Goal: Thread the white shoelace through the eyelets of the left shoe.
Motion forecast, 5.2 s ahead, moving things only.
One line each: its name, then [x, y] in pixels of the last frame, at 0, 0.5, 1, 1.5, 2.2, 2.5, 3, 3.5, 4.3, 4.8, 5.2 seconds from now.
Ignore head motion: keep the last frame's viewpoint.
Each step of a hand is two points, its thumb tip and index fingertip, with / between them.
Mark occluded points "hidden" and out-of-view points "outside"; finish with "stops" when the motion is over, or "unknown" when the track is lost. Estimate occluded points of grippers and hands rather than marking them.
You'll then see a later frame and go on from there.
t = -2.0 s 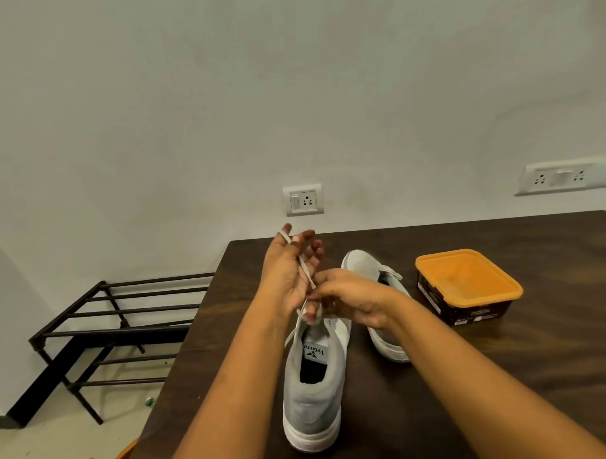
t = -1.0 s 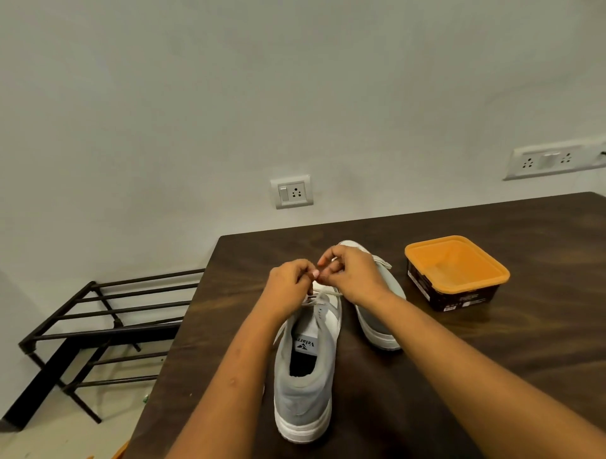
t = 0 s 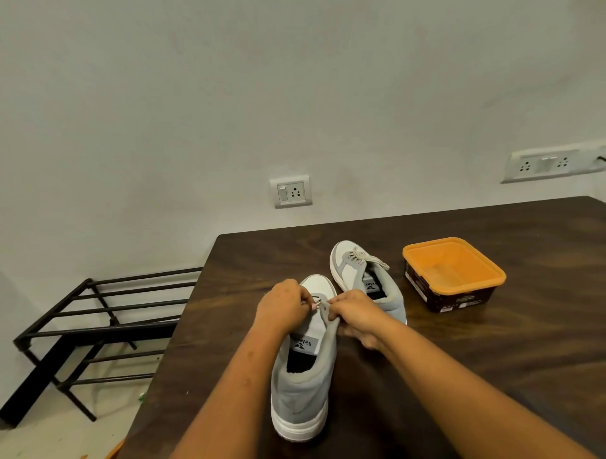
white shoelace: [318, 300] [316, 299] [317, 301] [317, 299] [318, 300] [320, 302] [321, 303] [322, 300] [327, 302] [323, 301] [334, 288]
left hand: [309, 302]/[313, 308] [312, 296]/[313, 298] [313, 296]/[313, 298] [311, 300]/[315, 304] [312, 296]/[314, 298] [316, 297]/[321, 297] [315, 292]/[316, 297] [315, 293]/[317, 295] [315, 295]/[314, 293] [310, 295]/[312, 294] [306, 298]/[308, 289]
right hand: [330, 320]/[324, 313] [330, 319]/[318, 311] [330, 319]/[317, 311] [328, 319]/[322, 312] [335, 320]/[321, 311] [337, 321]/[321, 310] [327, 304]/[319, 308] [327, 298]/[325, 304] [340, 267]/[333, 267] [341, 280]/[334, 284] [390, 214]/[378, 220]

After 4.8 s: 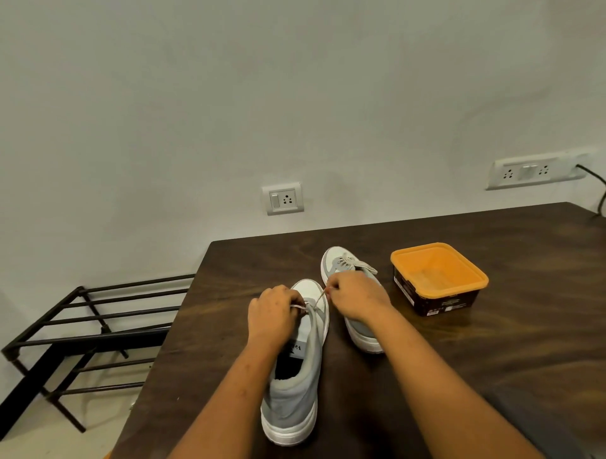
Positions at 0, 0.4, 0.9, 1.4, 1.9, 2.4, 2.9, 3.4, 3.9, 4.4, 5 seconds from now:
white shoelace: [313, 306] [323, 293] [325, 298] [334, 315] [352, 290] [362, 360] [321, 316] [291, 308] stops
left hand: [300, 300]/[303, 299] [296, 303]/[299, 294] [290, 309]/[291, 300] [331, 285]/[337, 277] [362, 310]/[365, 325] [346, 334]/[352, 324] [308, 327]/[301, 331] [278, 320]/[289, 324] [277, 317]/[285, 320] [276, 316]/[284, 321] [284, 315]/[284, 320]
right hand: [330, 286]/[324, 290] [376, 221]/[364, 228] [385, 193]/[382, 185] [324, 251]/[309, 245] [330, 244]/[318, 237] [333, 250]/[330, 249] [322, 296]/[309, 297] [298, 308]/[296, 303] [298, 310]/[302, 299] [299, 308]/[305, 301] [288, 310]/[282, 306]

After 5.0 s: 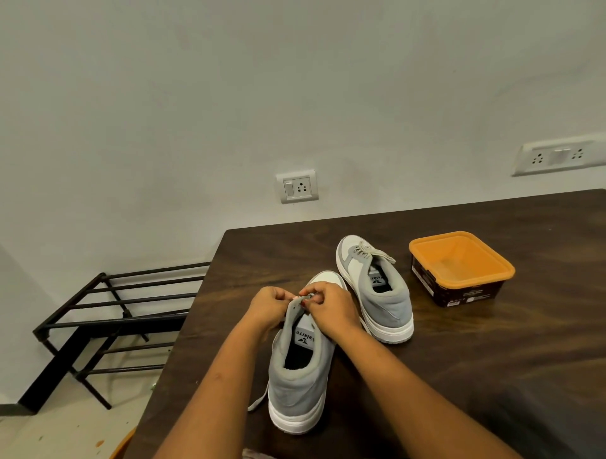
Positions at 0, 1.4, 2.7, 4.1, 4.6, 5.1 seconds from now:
white shoelace: [303, 298] [294, 303] [302, 312] [297, 298] [329, 293] [324, 293]
grey and white sneaker: [302, 354] [304, 353] [323, 348] stops
left hand: [300, 303]/[300, 308] [249, 299]/[239, 296] [289, 312]/[301, 309] [262, 314]/[262, 319] [330, 269]/[326, 285] [320, 288]/[321, 292]
right hand: [304, 298]/[298, 294] [290, 320]/[325, 277] [329, 297]/[329, 297] [326, 261]/[323, 275] [331, 280]/[323, 279] [333, 300]/[328, 305]

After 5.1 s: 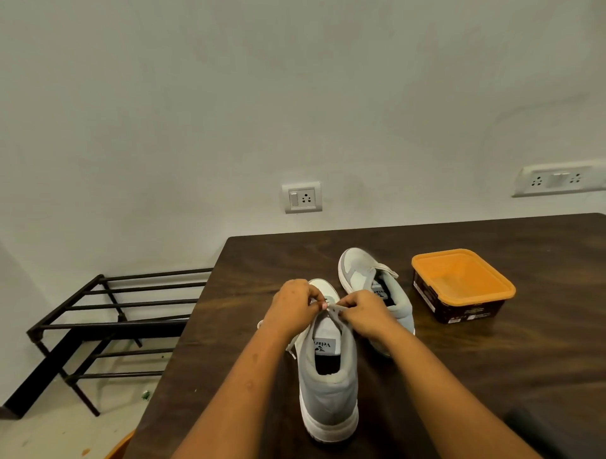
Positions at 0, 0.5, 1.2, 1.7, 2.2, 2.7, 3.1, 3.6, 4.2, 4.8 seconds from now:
white shoelace: [328, 305] [333, 305] [332, 305] [345, 301] [328, 306] [337, 304] [344, 305] [337, 306] [311, 309] [305, 310]
left hand: [324, 300]/[325, 304] [334, 296]/[332, 298] [342, 305]/[330, 302] [312, 316]/[329, 302] [314, 314]/[305, 291] [310, 312]/[317, 301] [311, 303]/[320, 294] [315, 307]/[314, 308] [301, 314]/[307, 317] [299, 306]/[309, 317]
right hand: [337, 313]/[332, 317] [342, 316]/[335, 320] [346, 299]/[343, 301] [440, 222]/[436, 215] [343, 306]/[341, 310] [358, 284]/[353, 293] [364, 300]/[351, 304] [358, 271]/[337, 276] [322, 302]/[317, 304] [318, 301]/[314, 305]

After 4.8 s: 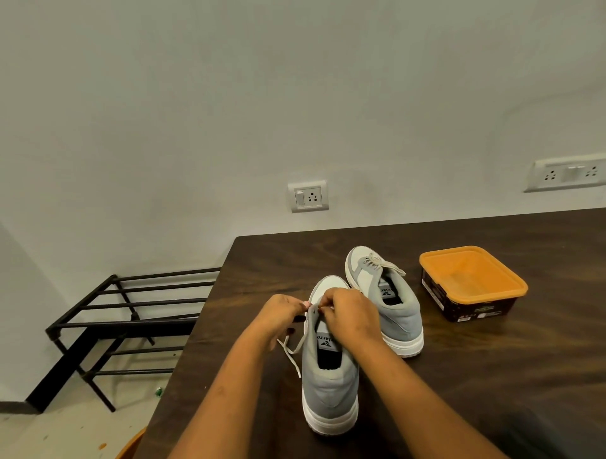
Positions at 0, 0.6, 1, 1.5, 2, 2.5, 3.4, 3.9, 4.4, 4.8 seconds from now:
white shoelace: [312, 309] [314, 309] [302, 309] [308, 299] [305, 323] [310, 310] [329, 299] [335, 302] stops
left hand: [306, 305]/[316, 316] [309, 313]/[316, 310] [262, 266]/[269, 268] [274, 255]/[282, 262] [305, 324]/[308, 330] [302, 296]/[310, 303] [304, 279]/[297, 254] [325, 291]/[332, 294] [334, 301]/[336, 300] [336, 305]/[339, 306]
right hand: [324, 300]/[320, 304] [319, 307]/[312, 299] [321, 307]/[315, 300] [320, 304]/[316, 297] [336, 316]/[322, 304] [338, 315]/[329, 301] [335, 275]/[334, 287] [333, 318]/[340, 315] [353, 324]/[344, 316] [352, 322]/[344, 314]

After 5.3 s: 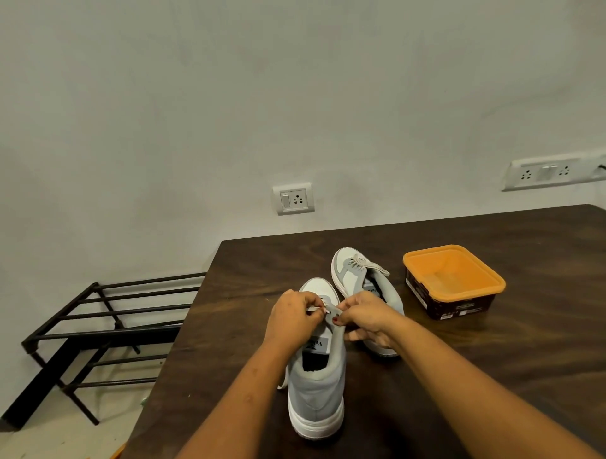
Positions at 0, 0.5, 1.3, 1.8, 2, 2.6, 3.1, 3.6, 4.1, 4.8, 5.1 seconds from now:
white shoelace: [322, 307] [324, 307] [327, 309] [337, 303] [338, 303] [340, 306] [320, 309] [304, 312] [305, 308] [304, 312] [288, 311]
left hand: [322, 308]/[324, 309] [320, 306]/[324, 304] [325, 303]/[327, 299] [312, 312]/[304, 292] [308, 312]/[307, 303] [300, 307]/[311, 301] [302, 321]/[300, 325] [294, 321]/[299, 322] [295, 318]/[300, 320] [293, 316]/[300, 322] [211, 285]/[226, 276]
right hand: [334, 323]/[329, 317] [334, 323]/[327, 317] [335, 307]/[328, 317] [414, 235]/[408, 224] [400, 217]/[391, 212] [378, 219]/[368, 221] [329, 296]/[316, 300] [304, 312]/[296, 316] [309, 314]/[310, 299] [302, 318]/[296, 312] [320, 322]/[303, 307]

